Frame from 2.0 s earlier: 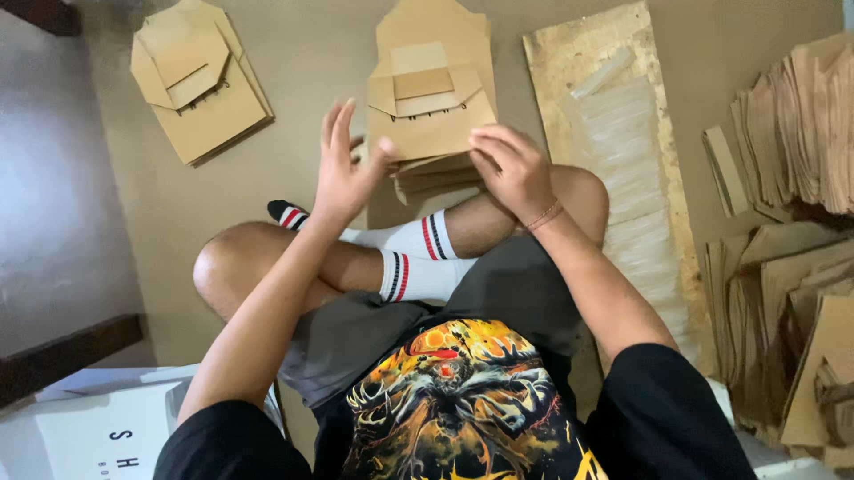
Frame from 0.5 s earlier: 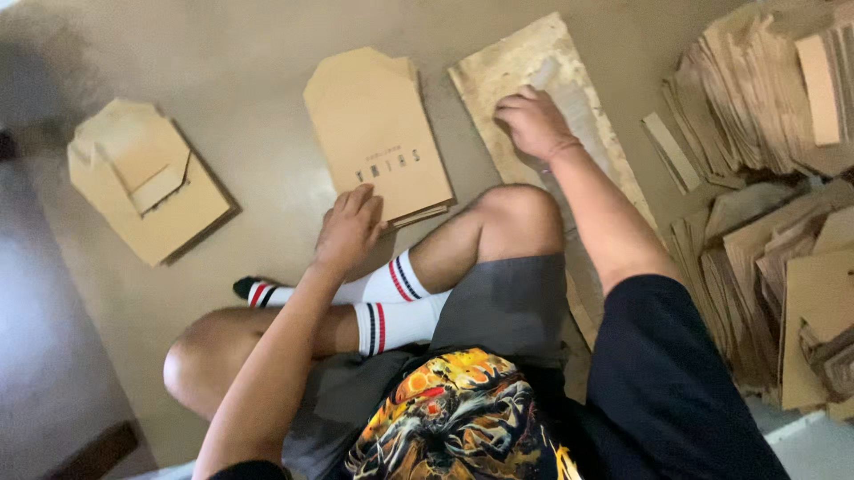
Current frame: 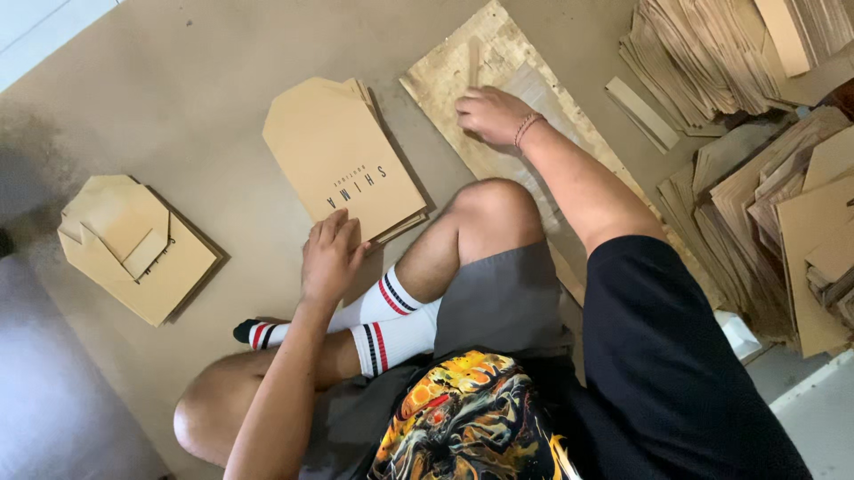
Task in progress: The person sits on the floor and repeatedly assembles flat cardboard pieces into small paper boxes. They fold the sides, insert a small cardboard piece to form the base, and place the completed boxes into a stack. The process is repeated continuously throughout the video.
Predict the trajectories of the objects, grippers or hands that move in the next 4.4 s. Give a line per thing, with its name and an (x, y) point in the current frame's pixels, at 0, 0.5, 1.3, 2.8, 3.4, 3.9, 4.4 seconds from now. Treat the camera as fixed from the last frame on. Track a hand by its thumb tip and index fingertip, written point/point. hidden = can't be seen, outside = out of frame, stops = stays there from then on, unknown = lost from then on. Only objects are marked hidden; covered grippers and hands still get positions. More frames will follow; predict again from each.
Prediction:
brown paper bag: (343, 161) (328, 151) (334, 155) (319, 177) (335, 161) (339, 158) (328, 155)
glued cardboard strip: (474, 67) (388, 129) hidden hidden hidden hidden hidden
glued cardboard strip: hidden hidden hidden hidden hidden (509, 80) (436, 91)
left hand: (366, 245)/(353, 221) (341, 230)/(343, 226) (320, 237)/(312, 218) (304, 243)/(295, 238) (370, 251)/(344, 218) (350, 258)/(343, 214) (353, 222)/(345, 220)
right hand: (467, 126)/(471, 128) (448, 134)/(450, 101) (400, 216)/(408, 213) (386, 189)/(372, 184) (422, 163)/(418, 172) (479, 126)/(471, 129) (459, 103)/(447, 92)

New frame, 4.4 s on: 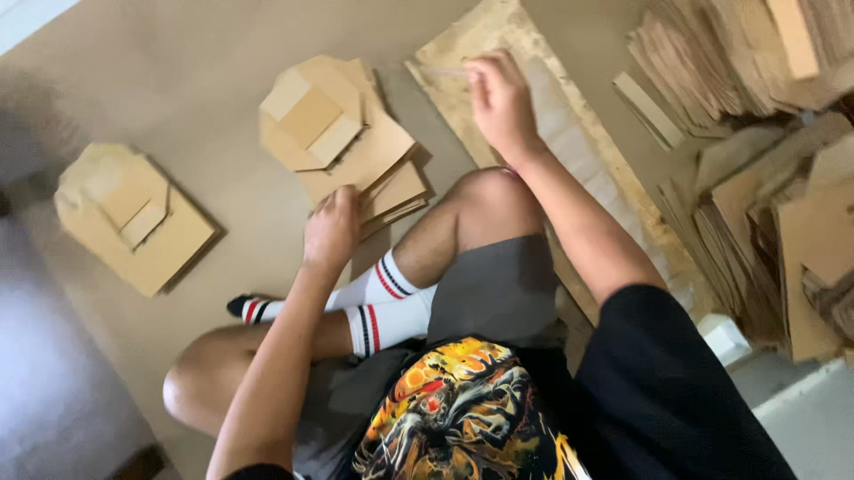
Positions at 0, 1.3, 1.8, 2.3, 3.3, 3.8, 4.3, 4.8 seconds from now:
brown paper bag: (334, 131) (332, 133) (330, 135) (326, 127) (116, 200) (126, 224) stops
brown paper bag: (398, 189) (398, 189) (398, 189) (398, 189) (398, 189) (398, 189) (398, 189) (341, 143)
glued cardboard strip: hidden hidden hidden hidden hidden hidden (529, 83) (432, 78)
left hand: (356, 201)/(348, 199) (351, 214)/(357, 210) (355, 215)/(347, 215) (319, 215)/(320, 217) (114, 265)/(90, 252) (336, 227)/(322, 195) (362, 232)/(357, 201) (343, 215)/(338, 202)
right hand: (470, 85)/(458, 72) (378, 185)/(382, 186) (357, 222)/(381, 192) (372, 181)/(377, 178) (423, 148)/(434, 147) (489, 116)/(478, 108) (482, 120)/(482, 119) (467, 98)/(467, 93)

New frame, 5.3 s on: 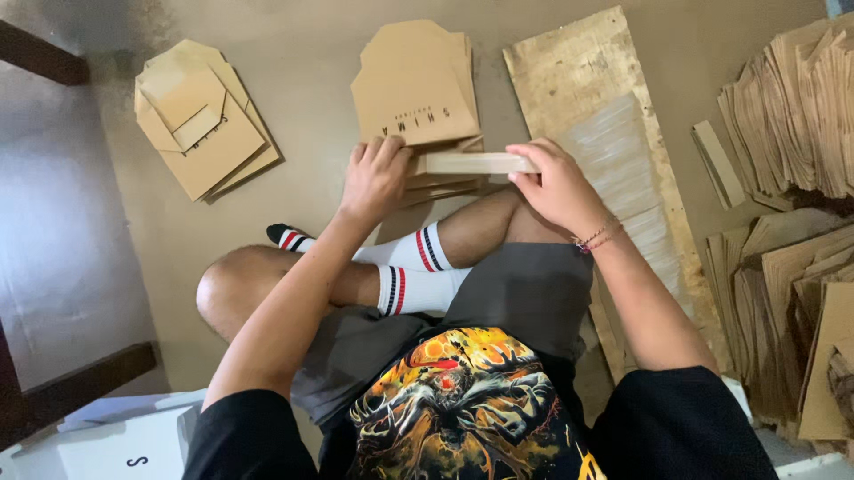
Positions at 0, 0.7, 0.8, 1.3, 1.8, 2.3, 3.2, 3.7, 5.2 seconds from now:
brown paper bag: (414, 91) (428, 99) (429, 94) (455, 87) (428, 98) (429, 96) (406, 111) (405, 109) (417, 102)
glued cardboard strip: hidden hidden hidden hidden hidden hidden hidden (609, 115) (556, 34)
left hand: (408, 165)/(407, 162) (436, 208)/(442, 206) (433, 198)/(438, 190) (428, 146)/(424, 144) (413, 174)/(422, 168) (419, 183)/(409, 175) (394, 185)/(413, 165) (403, 179)/(352, 136) (396, 187)/(401, 175)
right hand: (511, 177)/(502, 149) (460, 168)/(465, 167) (459, 165)/(461, 165) (463, 166)/(462, 169) (451, 155)/(449, 144) (439, 181)/(426, 168) (454, 151)/(454, 156) (489, 141)/(487, 141) (590, 77)/(594, 59)

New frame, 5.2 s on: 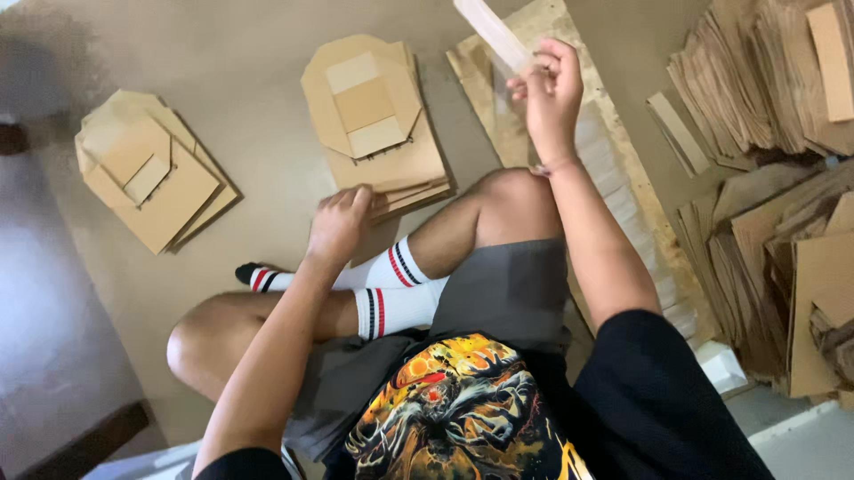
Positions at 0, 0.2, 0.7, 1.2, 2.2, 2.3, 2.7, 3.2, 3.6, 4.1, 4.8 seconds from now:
brown paper bag: (371, 117) (369, 103) (379, 106) (373, 111) (354, 123) (360, 127) (330, 147) (148, 171) stops
brown paper bag: (239, 169) (239, 169) (239, 169) (239, 169) (239, 169) (239, 169) (239, 169) (239, 169) (272, 150) (342, 119) (364, 119)
glued cardboard strip: (494, 33) (430, 132) hidden hidden hidden hidden hidden hidden hidden hidden hidden
glued cardboard strip: hidden (499, 74) (499, 74) (499, 74) (499, 74) (499, 74) (499, 74) (499, 74) (499, 75) (482, 108) hidden
left hand: (365, 206)/(367, 193) (363, 184)/(360, 180) (377, 186)/(383, 180) (371, 199)/(375, 200) (328, 184)/(316, 180) (318, 177)/(305, 199) (297, 208)/(289, 183) (162, 221)/(129, 230) (339, 184)/(293, 160) (367, 200)/(364, 171) (370, 187)/(370, 188)
right hand: (536, 70)/(536, 52) (497, 134)/(477, 108) (409, 185)/(420, 177) (408, 175)/(415, 179) (410, 152)/(434, 89) (409, 156)/(422, 161) (381, 203)/(378, 196) (504, 107)/(513, 93) (489, 106)/(531, 88) (461, 116)/(472, 94) (420, 189)/(433, 185)

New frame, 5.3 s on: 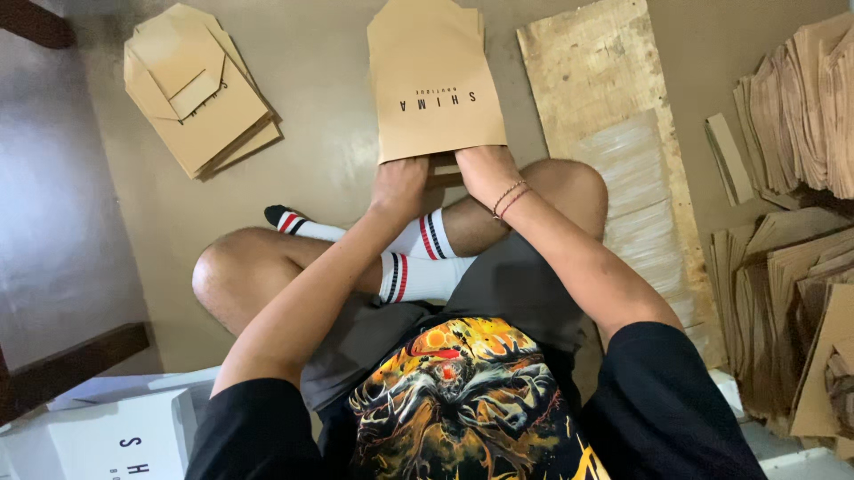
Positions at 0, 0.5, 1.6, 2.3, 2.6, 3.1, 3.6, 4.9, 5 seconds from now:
brown paper bag: (435, 83) (432, 83) (417, 99) (430, 90) (430, 90) (430, 90) (430, 90) (434, 76) (433, 75)
left hand: (418, 170)/(424, 166) (425, 175)/(417, 169) (415, 155)/(427, 131) (415, 188)/(420, 155) (414, 188)/(418, 155) (415, 187)/(418, 155) (408, 179)/(412, 156) (437, 175)/(443, 172) (449, 190)/(456, 190)
right hand: (458, 152)/(461, 155) (437, 184)/(463, 161) (465, 135)/(465, 136) (570, 149)/(561, 151) (576, 155)/(569, 156) (573, 154)/(571, 150) (575, 152)/(580, 154) (463, 167)/(469, 171) (461, 160)/(465, 160)

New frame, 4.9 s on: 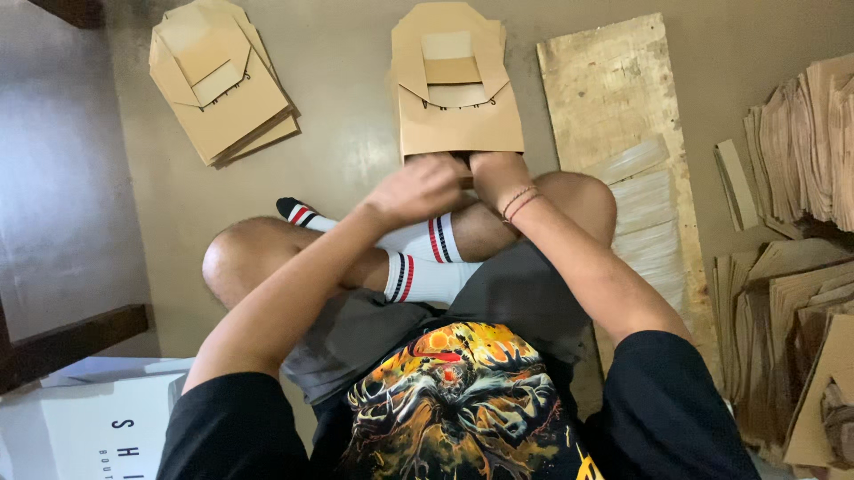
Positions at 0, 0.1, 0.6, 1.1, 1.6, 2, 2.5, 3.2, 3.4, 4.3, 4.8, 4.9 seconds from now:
brown paper bag: (455, 83) (455, 82) (450, 89) (459, 77) (435, 87) (383, 107) (198, 86) (209, 86) stops
brown paper bag: (442, 38) (442, 38) (442, 38) (442, 38) (442, 38) (442, 38) (442, 38) (442, 38) (442, 38) (448, 64) (453, 81) (451, 85)
glued cardboard strip: (630, 157) (630, 157) (630, 157) (630, 157) (630, 157) (630, 157) (634, 156) (640, 153) (644, 152) (511, 146) hidden hidden
left hand: (453, 180)/(459, 177) (463, 196)/(469, 196) (442, 185)/(434, 140) (428, 149)/(427, 150) (399, 129)/(328, 80) (343, 156)/(345, 116) (239, 131)/(191, 123) (428, 155)/(385, 131) (429, 156)/(388, 115) (434, 129)/(438, 122) (419, 147)/(428, 121) (438, 181)/(441, 183)
right hand: (477, 174)/(483, 178) (476, 167)/(479, 167) (469, 169)/(479, 169) (474, 145)/(475, 136) (473, 149)/(466, 135) (460, 177)/(449, 157) (585, 155)/(590, 157) (585, 176)/(578, 170) (578, 178)/(581, 175) (543, 164)/(539, 132) (483, 157)/(483, 166) (475, 168)/(478, 177)

